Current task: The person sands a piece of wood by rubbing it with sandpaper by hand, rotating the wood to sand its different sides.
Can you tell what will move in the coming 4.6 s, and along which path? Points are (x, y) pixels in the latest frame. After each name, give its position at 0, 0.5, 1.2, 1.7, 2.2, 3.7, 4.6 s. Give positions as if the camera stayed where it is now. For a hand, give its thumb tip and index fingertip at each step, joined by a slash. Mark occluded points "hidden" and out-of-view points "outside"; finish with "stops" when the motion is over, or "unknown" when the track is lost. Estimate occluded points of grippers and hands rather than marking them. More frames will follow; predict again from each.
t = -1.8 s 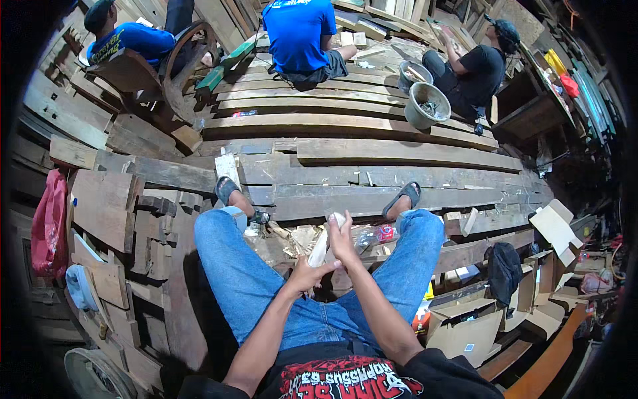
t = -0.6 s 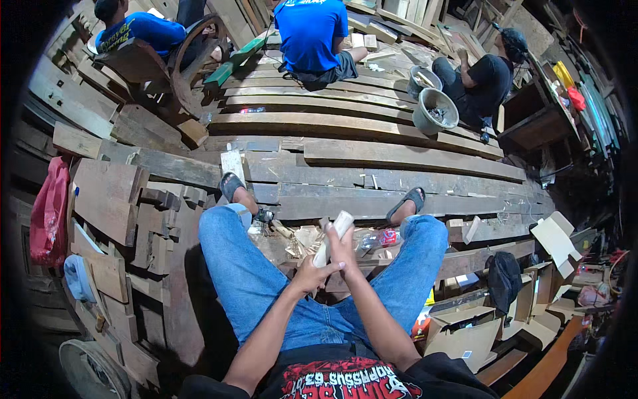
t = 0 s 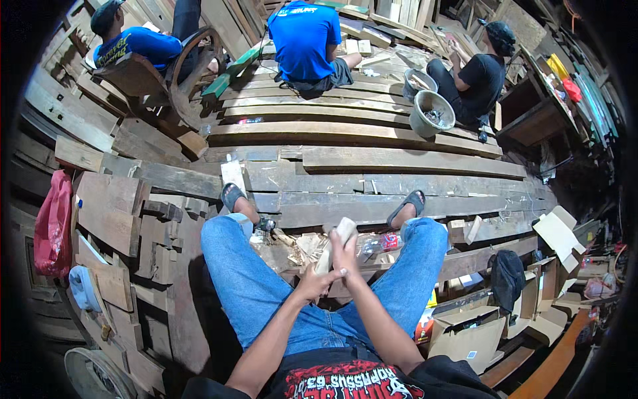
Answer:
right hand: (333, 233)/(352, 225) (329, 239)/(346, 231) (317, 246)/(332, 234) (339, 225)/(359, 220) (321, 240)/(338, 229) (342, 229)/(350, 221) (333, 227)/(355, 220)

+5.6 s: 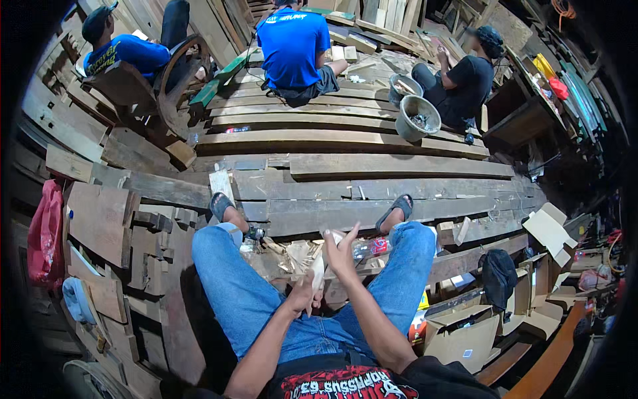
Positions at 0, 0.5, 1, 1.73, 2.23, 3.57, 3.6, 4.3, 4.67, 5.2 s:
pale carved wooden piece: (319, 265) (314, 249) (310, 257) (314, 253) (310, 260) (312, 256) (312, 260) stops
left hand: (308, 270)/(322, 286) (298, 257)/(314, 276) (297, 259)/(313, 280) (307, 264)/(314, 283) (312, 268)/(315, 284) (316, 270)/(315, 283) (317, 271)/(316, 283) (320, 274)/(317, 288) (316, 268)/(316, 283) (316, 267)/(320, 282)
right hand: (327, 234)/(357, 224) (309, 253)/(337, 237) (320, 241)/(339, 230) (314, 247)/(329, 236) (318, 241)/(327, 235) (318, 239)/(339, 232) (320, 237)/(341, 232) (322, 230)/(342, 229) (314, 240)/(345, 228) (319, 232)/(350, 225)

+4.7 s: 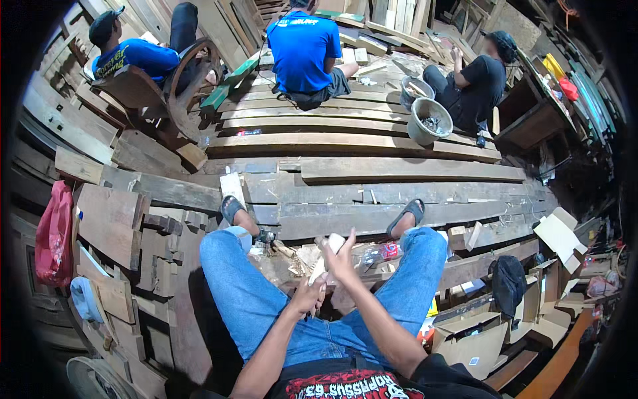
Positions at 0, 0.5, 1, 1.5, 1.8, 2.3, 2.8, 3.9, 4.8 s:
pale carved wooden piece: (322, 263) (323, 267) (319, 255) (323, 269) (320, 268) (312, 254) (321, 262) stops
right hand: (323, 244)/(354, 232) (328, 236)/(359, 229) (315, 259)/(343, 243) (327, 244)/(360, 232) (321, 241)/(354, 229) (314, 259)/(340, 239) (320, 250)/(345, 236) (326, 240)/(353, 229) (330, 237)/(355, 230)

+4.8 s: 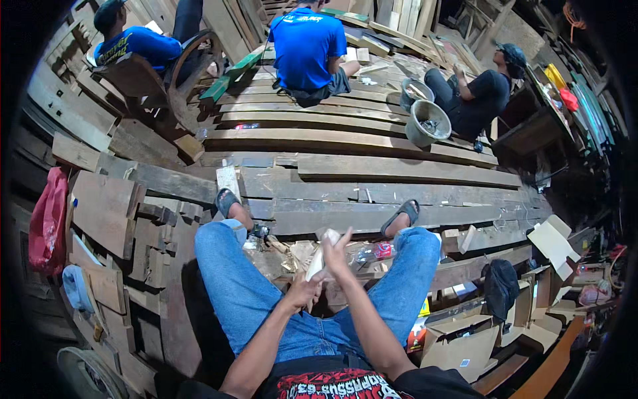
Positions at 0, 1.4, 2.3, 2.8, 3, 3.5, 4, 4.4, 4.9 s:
pale carved wooden piece: (317, 260) (317, 255) (310, 245) (310, 247) (314, 247) (331, 252) (326, 255) (323, 256) (318, 259)
small folded sandpaper: (322, 234) hidden (348, 238) (340, 263) (338, 257) hidden hidden hidden hidden
left hand: (323, 271)/(321, 285) (319, 268)/(317, 285) (311, 259)/(316, 272) (302, 256)/(317, 271) (302, 255)/(319, 270) (317, 263)/(315, 259) (316, 263)/(312, 258) (315, 262)/(313, 250) (318, 268)/(316, 251)
right hand: (323, 235)/(349, 229) (313, 255)/(325, 244) (349, 240)/(351, 232) (335, 260)/(333, 254) (331, 254)/(330, 250) (326, 257)/(330, 252) (333, 255)/(333, 252) (325, 264)/(327, 251) (325, 266)/(324, 250)

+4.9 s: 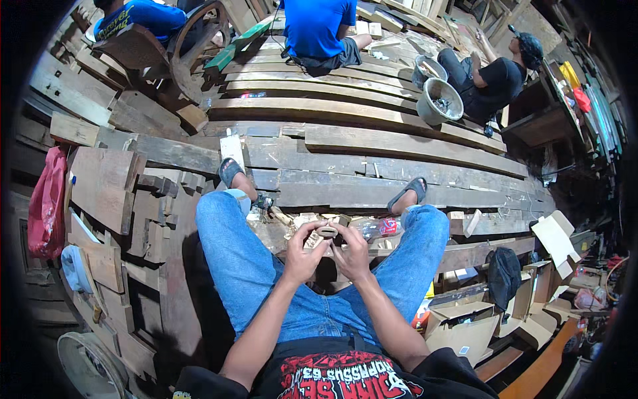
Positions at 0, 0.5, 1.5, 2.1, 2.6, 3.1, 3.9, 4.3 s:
pale carved wooden piece: (326, 232) (331, 240) (333, 251) (329, 253) (355, 243) (353, 240) (361, 236) (368, 227)
small folded sandpaper: hidden (317, 243) (316, 232) (300, 227) (298, 230) (303, 238) (326, 249) (317, 251)
left hand: (326, 242)/(324, 224) (333, 247)/(326, 234) (300, 225)/(305, 225) (286, 220)/(293, 221) (279, 219)/(287, 220) (288, 222)/(294, 226) (340, 259)/(343, 253) (330, 255)/(330, 258)
right hand: (333, 241)/(334, 223) (331, 250)/(333, 223) (324, 251)/(327, 245) (317, 250)/(318, 243) (371, 213)/(359, 214) (369, 217)/(349, 221) (378, 221)/(383, 215) (375, 211)/(369, 221)

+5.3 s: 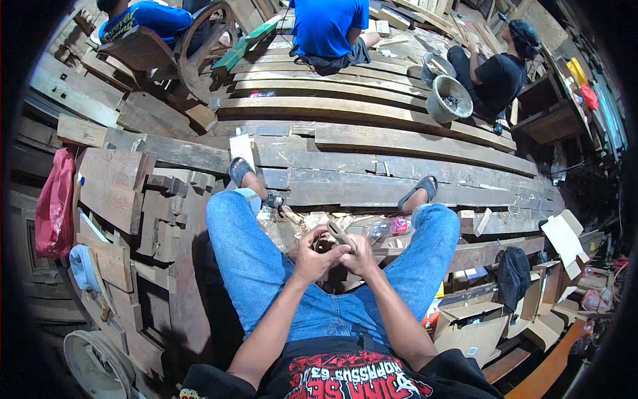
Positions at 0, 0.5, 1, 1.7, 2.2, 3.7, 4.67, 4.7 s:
pale carved wooden piece: (341, 236) (329, 227) (321, 218) (326, 217) (341, 211) (310, 227) (321, 214) (324, 212)
small folded sandpaper: (322, 242) (309, 229) (297, 203) (306, 219) (313, 230) (283, 206) hidden hidden
left hand: (344, 246)/(336, 231) (323, 227)/(322, 220) (305, 197)/(310, 202) (312, 201)/(326, 211) (307, 206)/(323, 209) (269, 202)/(310, 199) (283, 213)/(323, 209) (291, 215)/(330, 213)
right hand: (338, 253)/(337, 239) (331, 245)/(334, 234) (326, 245)/(331, 226) (330, 239)/(333, 220) (341, 227)/(349, 213) (318, 257)/(321, 230) (324, 248)/(329, 224) (326, 242)/(333, 219)

